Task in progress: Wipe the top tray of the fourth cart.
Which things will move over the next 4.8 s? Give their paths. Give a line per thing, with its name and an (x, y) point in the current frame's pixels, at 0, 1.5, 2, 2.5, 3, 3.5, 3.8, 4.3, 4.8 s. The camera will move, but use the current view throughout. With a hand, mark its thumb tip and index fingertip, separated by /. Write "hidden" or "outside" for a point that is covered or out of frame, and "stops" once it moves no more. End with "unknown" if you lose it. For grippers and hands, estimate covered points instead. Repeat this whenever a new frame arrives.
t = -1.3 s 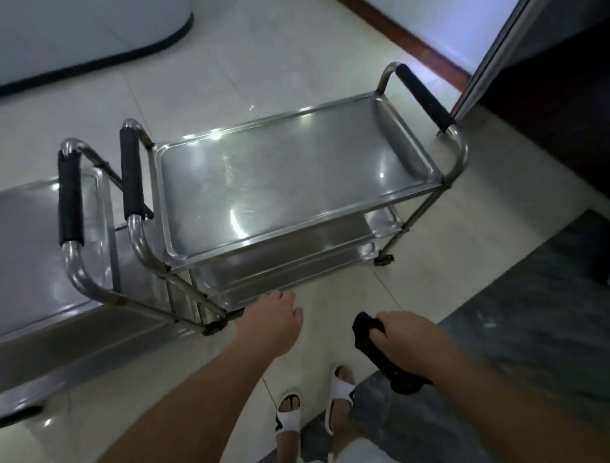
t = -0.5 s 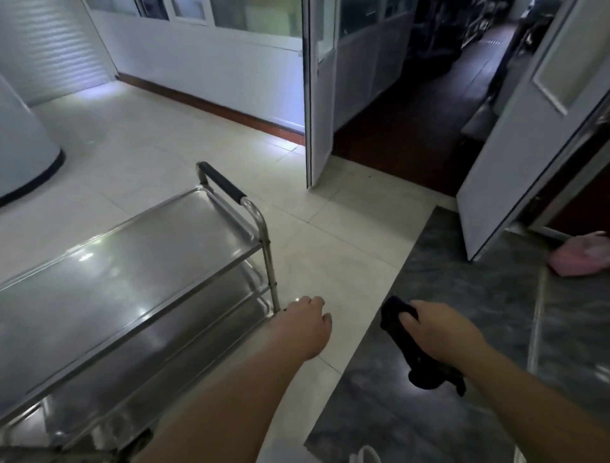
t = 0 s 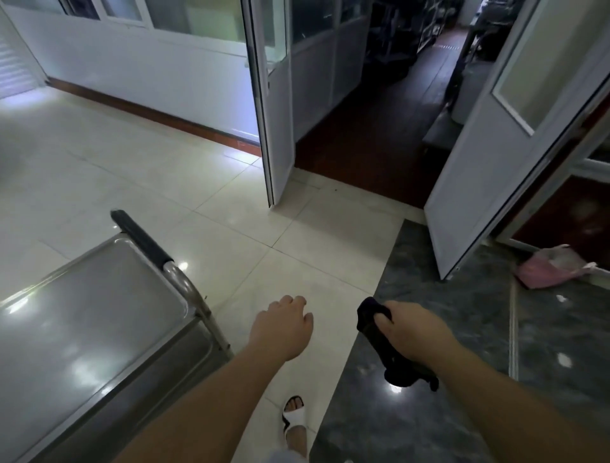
dark purple cleaning cloth: (389, 347) (230, 116) (166, 107) (103, 113) (23, 146) outside outside (27, 228) (87, 259)
left hand: (308, 311)/(302, 303) (188, 132)/(182, 137) (128, 121)/(121, 127) (90, 139)/(82, 150) (13, 177)/(5, 190) outside (23, 216)/(36, 228) (86, 213)/(103, 220) (125, 249)/(145, 250)
right hand: (378, 312)/(388, 327) (219, 108)/(226, 111) (151, 101)/(158, 105) (85, 113)/(94, 112) (2, 149)/(12, 149) outside outside (33, 232)/(30, 233) (88, 262)/(89, 264)

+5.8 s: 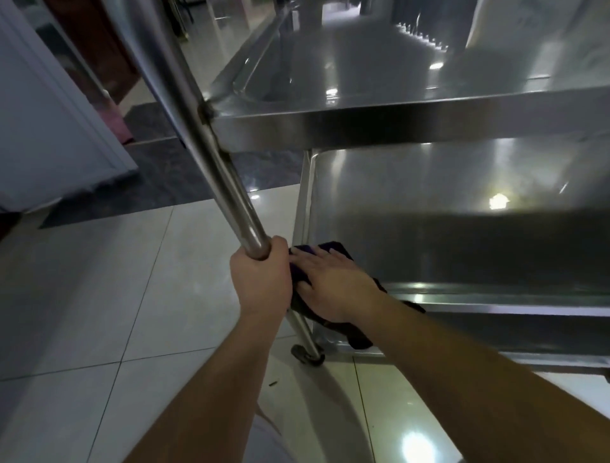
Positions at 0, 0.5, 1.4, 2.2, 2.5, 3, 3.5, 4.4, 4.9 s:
dark purple cleaning cloth: (332, 289) (334, 226) (324, 273) (346, 259) (429, 211) (497, 233) (462, 254) (449, 279) (476, 258)
left hand: (279, 241)/(282, 254) (276, 245)/(270, 263) (277, 242)/(275, 259) (274, 248)/(271, 262) (277, 247)/(277, 257) (277, 247)/(284, 257) (279, 250)/(280, 260) stops
right hand: (296, 277)/(284, 250) (317, 214)/(316, 198) (293, 264)/(288, 235) (327, 259)/(318, 231) (413, 198)/(411, 184) (472, 218)/(472, 215) (445, 244)/(437, 220) (429, 276)/(421, 241) (451, 245)/(457, 222)

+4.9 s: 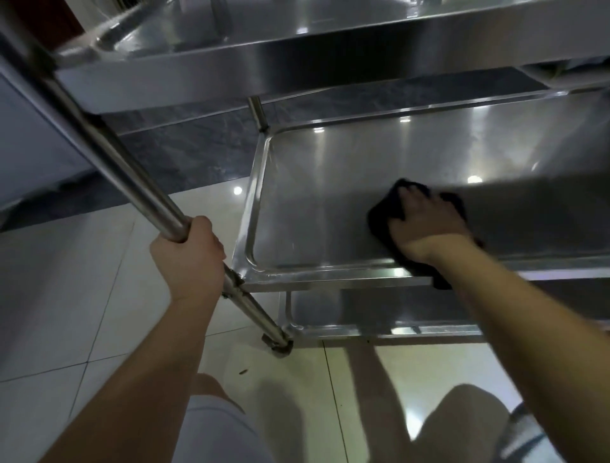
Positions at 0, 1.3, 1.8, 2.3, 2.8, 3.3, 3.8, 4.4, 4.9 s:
dark purple cleaning cloth: (417, 229) (271, 251) (482, 232) (483, 232) (484, 233) outside (457, 211) outside (496, 185)
left hand: (203, 227)/(203, 239) (203, 229)/(205, 243) (200, 226)/(214, 233) (300, 308)/(299, 329) (429, 228)/(413, 210) (428, 236)/(413, 210) (427, 237)/(410, 214) (439, 238)/(415, 210) (434, 239)/(417, 211)
right hand: (392, 217)/(401, 194) (248, 250)/(242, 219) (457, 216)/(457, 192) (460, 216)/(459, 188) (467, 225)/(457, 194) outside (441, 212)/(422, 185) outside (484, 177)/(468, 160)

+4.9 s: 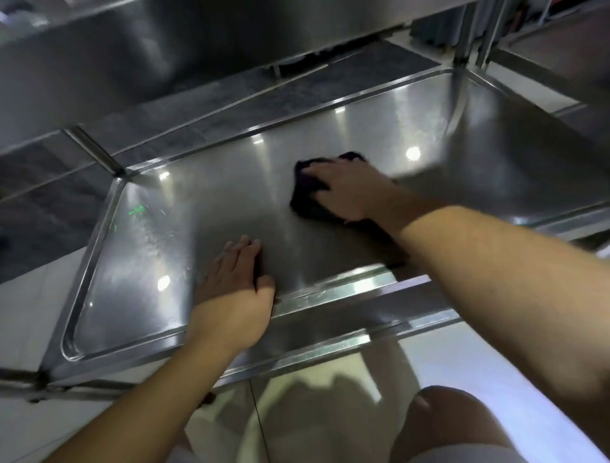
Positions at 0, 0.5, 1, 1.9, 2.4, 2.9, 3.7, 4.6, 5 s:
dark purple cleaning cloth: (334, 196) (548, 188) (351, 265) (317, 315) (274, 403) (299, 378) (237, 361) (207, 363) (242, 314)
left hand: (261, 276)/(257, 242) (259, 275)/(253, 244) (259, 273)/(253, 242) (260, 273)/(256, 248) (257, 276)/(257, 248) (205, 400)/(226, 365) (180, 424)/(191, 415) (152, 377)/(146, 391) (150, 380)/(143, 392)
right hand: (315, 192)/(304, 174) (528, 169)/(539, 161) (333, 275)/(345, 240) (321, 291)/(322, 303) (264, 378)/(279, 376) (284, 339)/(294, 361) (227, 339)/(236, 343) (184, 365)/(173, 345) (228, 308)/(230, 288)

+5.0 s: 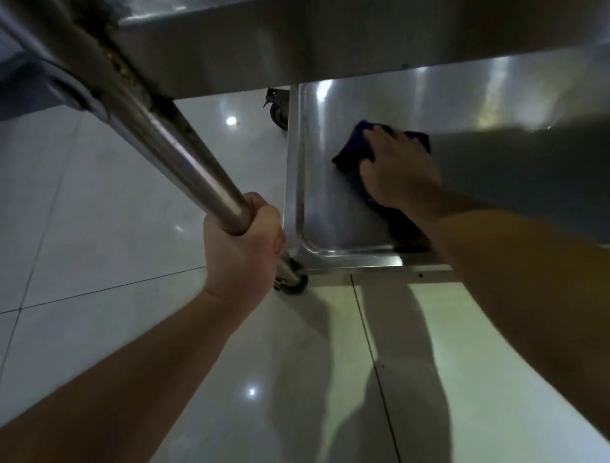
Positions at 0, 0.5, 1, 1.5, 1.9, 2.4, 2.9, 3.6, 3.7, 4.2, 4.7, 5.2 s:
dark purple cleaning cloth: (383, 177) (483, 173) (379, 205) (574, 214) (339, 245) outside (346, 194) (505, 238) (573, 235) outside (605, 228) outside
left hand: (271, 220)/(261, 234) (274, 218)/(265, 234) (271, 219)/(266, 236) (273, 216)/(270, 236) (271, 217)/(264, 233) (272, 217)/(266, 239) (273, 219)/(270, 236) (272, 224)/(280, 235) (274, 225)/(282, 233) (380, 331)/(372, 334) (546, 226)/(521, 192) (553, 222)/(518, 187)
right hand: (369, 160)/(370, 133) (462, 156)/(479, 134) (362, 199)/(360, 163) (550, 201)/(566, 173) (316, 243)/(304, 207) outside (326, 186)/(323, 153) (480, 233)/(462, 194) (551, 230)/(538, 188) (594, 230)/(580, 188) (595, 232)/(582, 189) outside

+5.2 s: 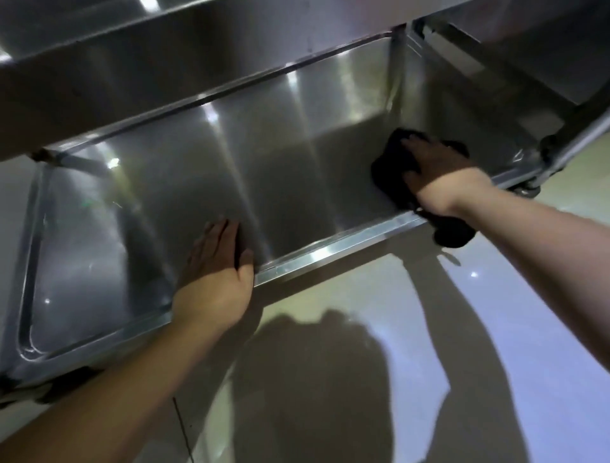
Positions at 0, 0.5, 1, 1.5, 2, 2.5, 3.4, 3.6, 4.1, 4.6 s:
dark purple cleaning cloth: (419, 181) (307, 191) (449, 120) (288, 218) (479, 178) (329, 251) (295, 253) (296, 253) (211, 296) (111, 372)
left hand: (244, 252)/(230, 223) (248, 250)/(231, 222) (249, 250)/(232, 222) (246, 253)/(231, 223) (246, 252)/(231, 222) (243, 254)/(227, 223) (238, 251)/(229, 218) (184, 303)/(180, 266) (112, 382)/(83, 320) (46, 384)/(71, 337)
right hand: (407, 171)/(405, 145) (294, 201)/(282, 178) (436, 107)/(443, 91) (264, 235)/(246, 204) (471, 169)/(488, 161) (334, 267)/(324, 236) (282, 259)/(280, 221) (284, 255)/(277, 219) (200, 301)/(189, 267) (95, 351)/(92, 345)

